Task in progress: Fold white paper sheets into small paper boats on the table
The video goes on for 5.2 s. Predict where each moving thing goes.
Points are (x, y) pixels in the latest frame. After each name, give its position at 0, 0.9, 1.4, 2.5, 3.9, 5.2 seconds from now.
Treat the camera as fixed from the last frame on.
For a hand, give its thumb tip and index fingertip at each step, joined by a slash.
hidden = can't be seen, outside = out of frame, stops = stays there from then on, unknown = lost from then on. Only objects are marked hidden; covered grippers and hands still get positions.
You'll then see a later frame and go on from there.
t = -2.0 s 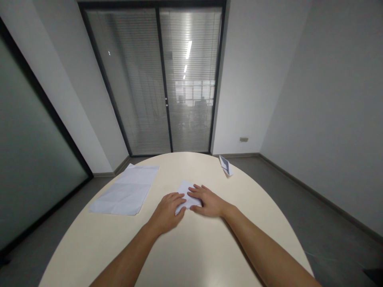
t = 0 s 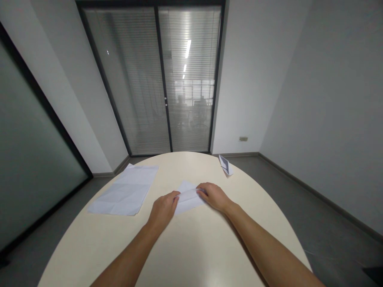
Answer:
left hand: (176, 197)/(180, 196) (175, 200)/(184, 197) (178, 199)/(183, 196) (181, 202)/(185, 196) (187, 205)/(189, 195) (181, 199)/(181, 193)
right hand: (199, 191)/(196, 192) (191, 199)/(186, 194) (188, 201)/(190, 187) (187, 202)/(189, 188) (189, 198)/(194, 184) (190, 209)/(188, 211)

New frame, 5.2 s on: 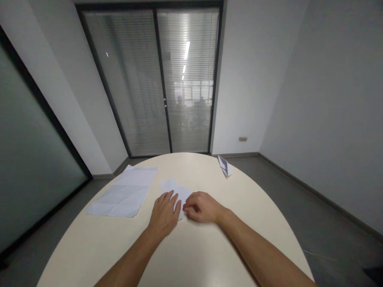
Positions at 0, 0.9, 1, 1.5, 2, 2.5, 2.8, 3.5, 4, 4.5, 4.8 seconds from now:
folded triangular white paper: (179, 196) (176, 194) (177, 194) (180, 192) (183, 192) (184, 191) (184, 191) (182, 187) (183, 193) (185, 198) (187, 198)
left hand: (179, 201)/(179, 195) (181, 206)/(180, 197) (180, 205)/(180, 197) (179, 204)/(185, 200) (177, 204)/(181, 201) (175, 201)/(180, 200) (173, 199)/(175, 197) (168, 191)/(164, 187) (169, 193)/(163, 186) (169, 200)/(172, 192) (171, 206)/(181, 199)
right hand: (188, 210)/(185, 212) (189, 200)/(183, 198) (189, 199)/(184, 199) (187, 206)/(182, 195) (195, 197)/(189, 191) (196, 194)/(192, 191) (197, 189)/(195, 189) (197, 188)/(198, 189) (199, 186)/(202, 189) (201, 189)/(202, 191) (200, 188)/(199, 187)

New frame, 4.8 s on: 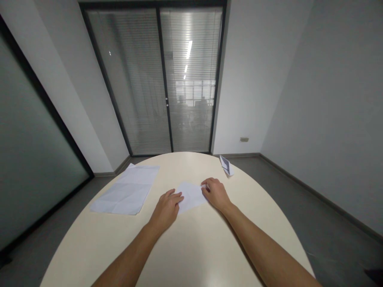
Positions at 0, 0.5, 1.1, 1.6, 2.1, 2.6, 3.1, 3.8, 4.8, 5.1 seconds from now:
left hand: (175, 204)/(184, 198) (184, 206)/(194, 201) (183, 202)/(188, 197) (182, 202)/(185, 197) (189, 206)/(192, 195) (178, 201)/(177, 191) (170, 196)/(169, 192) stops
right hand: (204, 187)/(202, 186) (192, 199)/(187, 190) (190, 200)/(187, 189) (195, 195)/(194, 185) (191, 200)/(189, 187) (196, 196)/(197, 184) (202, 191)/(200, 187) (204, 191)/(202, 185) (207, 188)/(205, 182) (207, 189)/(203, 184)

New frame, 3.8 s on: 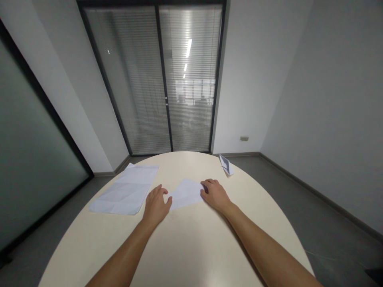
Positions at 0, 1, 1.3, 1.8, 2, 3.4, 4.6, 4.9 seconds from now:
left hand: (168, 197)/(167, 194) (168, 197)/(168, 194) (168, 197)/(168, 195) (169, 197)/(168, 194) (169, 198)/(168, 195) (170, 199)/(174, 200) (179, 202)/(177, 198) (179, 202)/(176, 198)
right hand: (203, 190)/(201, 184) (207, 188)/(204, 181) (206, 188)/(202, 183) (206, 188)/(202, 184) (207, 188)/(201, 185) (206, 188)/(204, 190) (196, 197)/(197, 185) (197, 196)/(197, 188)

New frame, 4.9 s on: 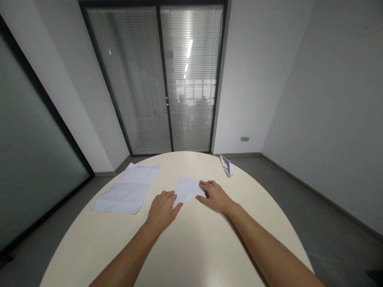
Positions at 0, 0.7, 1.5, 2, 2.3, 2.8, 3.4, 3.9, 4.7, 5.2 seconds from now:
left hand: (180, 202)/(178, 199) (181, 202)/(177, 199) (178, 200)/(176, 199) (174, 196)/(173, 198) (172, 196)/(172, 194) (170, 198)/(172, 192) (176, 199)/(182, 197) (184, 202)/(183, 193) (182, 199)/(181, 192) (179, 203)/(183, 194)
right hand: (198, 196)/(198, 188) (198, 195)/(197, 190) (199, 192)/(198, 189) (202, 188)/(200, 185) (204, 188)/(202, 183) (205, 189)/(202, 181) (184, 212)/(180, 195) (196, 196)/(197, 185) (191, 210)/(184, 207) (197, 196)/(191, 189)

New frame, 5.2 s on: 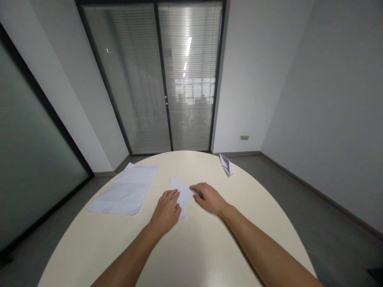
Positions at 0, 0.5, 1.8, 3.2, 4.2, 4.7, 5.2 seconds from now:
folded triangular white paper: (182, 195) (181, 194) (181, 192) (187, 191) (183, 187) stops
left hand: (177, 203)/(181, 193) (182, 205)/(181, 200) (184, 206)/(183, 201) (181, 200)/(183, 199) (167, 193)/(167, 193) (164, 193)/(164, 194) (164, 195)/(168, 190)
right hand: (196, 195)/(189, 188) (192, 200)/(188, 196) (190, 203)/(185, 202) (194, 194)/(190, 194) (200, 187)/(197, 186) (203, 185)/(199, 184) (202, 185)/(200, 186)

